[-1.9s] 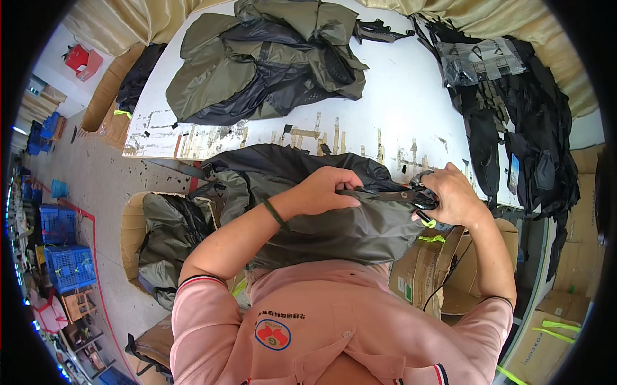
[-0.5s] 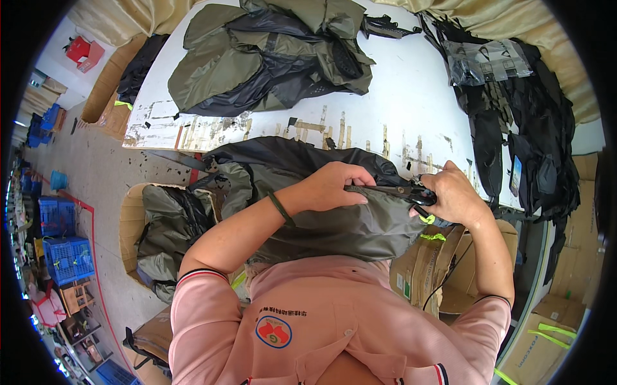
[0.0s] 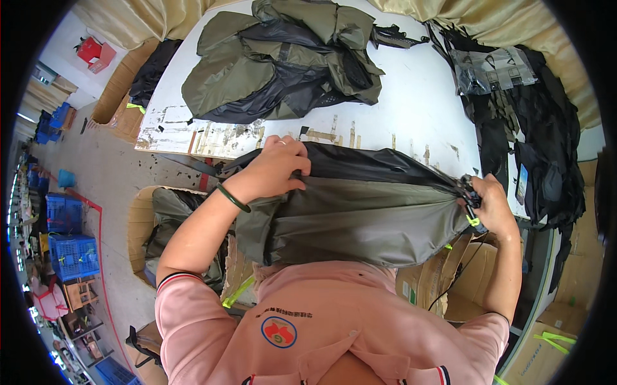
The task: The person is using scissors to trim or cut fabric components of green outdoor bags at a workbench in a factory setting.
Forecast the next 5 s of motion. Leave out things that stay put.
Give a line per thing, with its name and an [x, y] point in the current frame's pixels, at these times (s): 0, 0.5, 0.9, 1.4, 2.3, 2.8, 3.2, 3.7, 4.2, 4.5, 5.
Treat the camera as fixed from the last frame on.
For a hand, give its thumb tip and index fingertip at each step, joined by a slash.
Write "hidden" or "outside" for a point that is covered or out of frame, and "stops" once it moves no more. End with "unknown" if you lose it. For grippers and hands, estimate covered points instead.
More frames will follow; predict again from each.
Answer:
black scissors with neon-wrapped handle: [466, 191] [452, 185] [449, 185] [445, 185] [337, 190] [329, 198] [328, 198] [371, 154] [369, 43] [349, 2] hidden
olive green and black bag: [347, 210] [334, 212] [334, 207] [335, 213] [301, 229] [304, 234] [303, 234] [298, 228] [162, 245] stops
olive green and black bag: [323, 24] [323, 24] [323, 24] [323, 24] [323, 24] [323, 24] [323, 24] [323, 24] [323, 24] [304, 12] [431, 12]
left hand: [302, 190]/[303, 178] [276, 157]/[276, 158] [292, 195]/[282, 175] [285, 194]/[284, 184] [285, 206]/[287, 178] [288, 209]/[283, 194] [286, 210]/[276, 203] [245, 204]/[247, 190] [126, 267]/[118, 263] [182, 177]/[182, 168] [326, 85]/[312, 42]
right hand: [467, 203]/[475, 196] [452, 198]/[457, 192] [448, 198]/[453, 191] [445, 197]/[452, 190] [347, 217]/[365, 193] [336, 224]/[357, 201] [336, 224]/[356, 200] [365, 182]/[383, 169] [349, 46]/[372, 47] [339, 14]/[349, 14] [546, 41]/[559, 51]

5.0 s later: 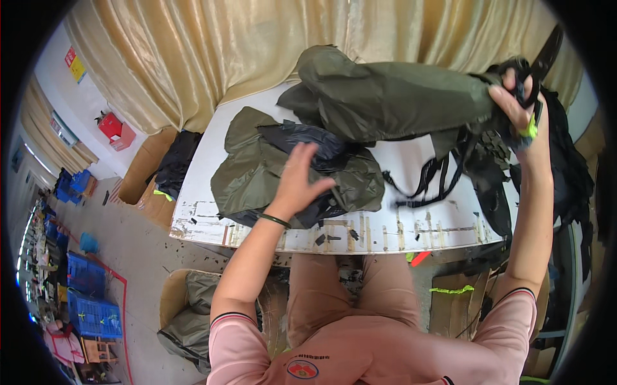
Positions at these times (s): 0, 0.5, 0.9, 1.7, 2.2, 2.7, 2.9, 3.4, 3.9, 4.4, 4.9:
black scissors with neon-wrapped handle: [532, 77] [568, 194] [584, 219] [429, 220] [435, 211] [362, 234] [339, 238] [335, 240] [328, 243] [326, 243] [337, 241]
olive green and black bag: [400, 101] [482, 235] [478, 240] [338, 265] [341, 265] [331, 275] [327, 276] [322, 278] [319, 280] stops
left hand: [332, 182]/[315, 146] [394, 196]/[380, 202] [410, 208]/[401, 208] [262, 253]/[257, 241] [288, 244]/[281, 236] [284, 255]/[281, 245] [285, 259]/[282, 250] [286, 259]/[284, 249] [286, 261]/[285, 251] [287, 261]/[289, 240] [284, 264]/[284, 239]
right hand: [492, 86]/[505, 85] [530, 212]/[541, 206] [560, 219]/[568, 221] [420, 234]/[428, 224] [433, 229]/[438, 218] [374, 250]/[383, 230] [351, 256]/[360, 233] [347, 257]/[358, 235] [341, 258]/[349, 237] [338, 261]/[344, 237] [338, 254]/[349, 243]

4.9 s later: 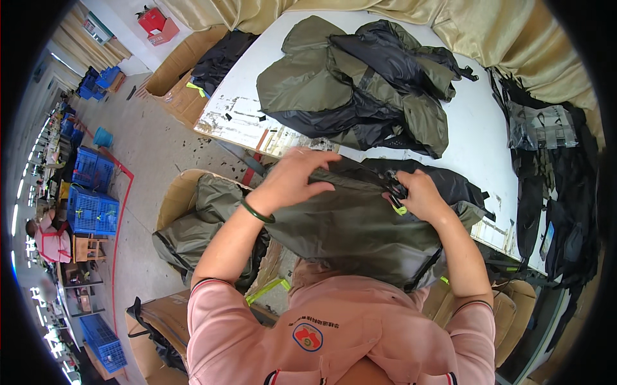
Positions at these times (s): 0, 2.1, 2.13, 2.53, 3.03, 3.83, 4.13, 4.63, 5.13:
black scissors with neon-wrapped handle: [389, 184] hidden hidden [444, 290] [468, 293] [486, 257] [483, 257] stops
olive green and black bag: [357, 223] [463, 107] [463, 105] [392, 222] [416, 248] stops
left hand: [326, 189]/[336, 161] [208, 127]/[219, 109] [200, 123]/[211, 105] [333, 166]/[335, 143] [458, 234]/[471, 224] [453, 246]/[467, 235] [453, 248]/[467, 237] [452, 249]/[465, 238] [451, 249]/[463, 241]

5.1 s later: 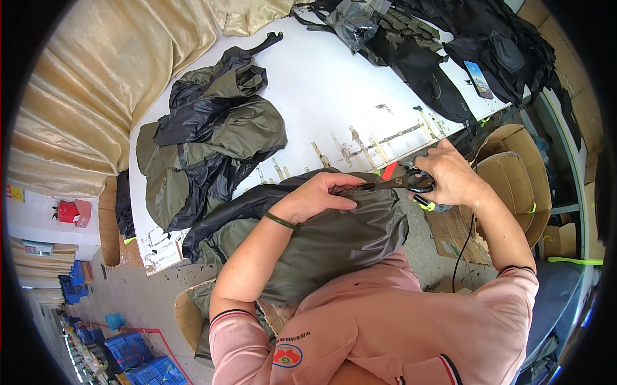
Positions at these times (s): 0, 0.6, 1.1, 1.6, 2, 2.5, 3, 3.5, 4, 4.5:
black scissors with neon-wrapped handle: [403, 181] [401, 163] [399, 147] [386, 179] [370, 185] [373, 186] [363, 191] [368, 183] [388, 149] [377, 137]
olive green and black bag: [318, 239] [316, 240] [304, 236] [298, 248] [295, 251] [295, 252] [295, 252] [293, 252] [281, 244] [285, 246]
left hand: [354, 209]/[366, 186] [362, 208]/[374, 185] [297, 211]/[291, 198] [322, 221]/[319, 216] [319, 222]/[319, 215] [321, 222]/[321, 216] [324, 221]/[323, 215] [316, 224]/[312, 217] [241, 243]/[236, 237] [246, 262]/[238, 258]
right hand: [422, 192]/[429, 177] [403, 195]/[415, 175] [393, 177]/[401, 169] [402, 194]/[404, 174] [393, 196]/[392, 168] [392, 203]/[397, 175] [383, 207]/[386, 179] [385, 193]/[390, 177] [400, 159]/[400, 151] [385, 150]/[392, 138]

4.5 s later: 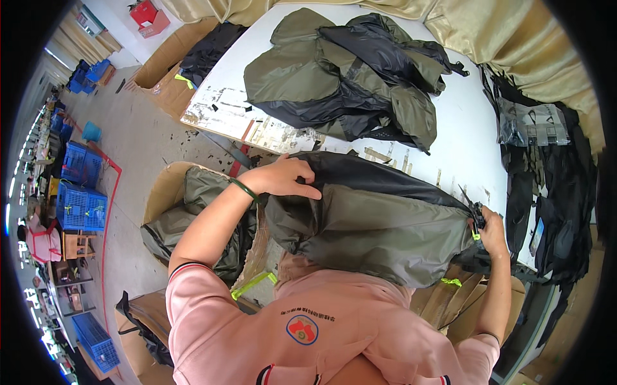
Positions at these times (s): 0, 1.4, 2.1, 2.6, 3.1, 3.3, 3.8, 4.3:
black scissors with neon-wrapped handle: [474, 210] [360, 182] [385, 169] [439, 110] [458, 44] [547, 45] [567, 157] [552, 241]
olive green and black bag: [371, 221] [347, 230] [347, 226] [187, 191] [203, 221] stops
olive green and black bag: [407, 46] [407, 46] [407, 46] [407, 46] [402, 40] [460, 47] [507, 205] [355, 172]
left hand: [318, 202]/[306, 190] [320, 193]/[323, 182] [316, 190]/[317, 183] [119, 234]/[116, 234] [268, 100]/[267, 84] [402, 71]/[405, 36] [481, 135]/[473, 142] [357, 107]/[339, 105]
right hand: [471, 223]/[481, 220] [383, 190]/[392, 178] [396, 184]/[407, 176] [423, 118]/[443, 122] [449, 54]/[453, 51] [524, 41]/[528, 41] unknown

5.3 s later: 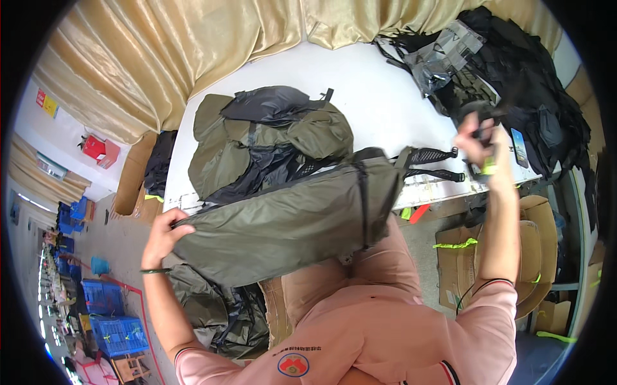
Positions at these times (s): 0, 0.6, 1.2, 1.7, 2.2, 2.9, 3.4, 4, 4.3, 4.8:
black scissors with neon-wrapped handle: [485, 123] [386, 178] [426, 190] [424, 205] [428, 207] [434, 202] [414, 196] [313, 209] [313, 213] [308, 216]
olive green and black bag: [284, 221] [277, 230] [324, 248] [318, 250] [318, 249] [317, 247] [316, 253] [304, 256] stops
left hand: [193, 231]/[187, 226] [189, 238]/[183, 234] [352, 213]/[352, 194] [394, 224]/[395, 216] unknown
right hand: [455, 144]/[468, 134] [374, 199]/[382, 182] [413, 213]/[424, 201] [429, 224]/[447, 205] [444, 221]/[456, 197] [428, 226]/[443, 207] [415, 214]/[420, 200] [326, 231]/[338, 203] [324, 232]/[333, 205] [318, 236]/[329, 209]

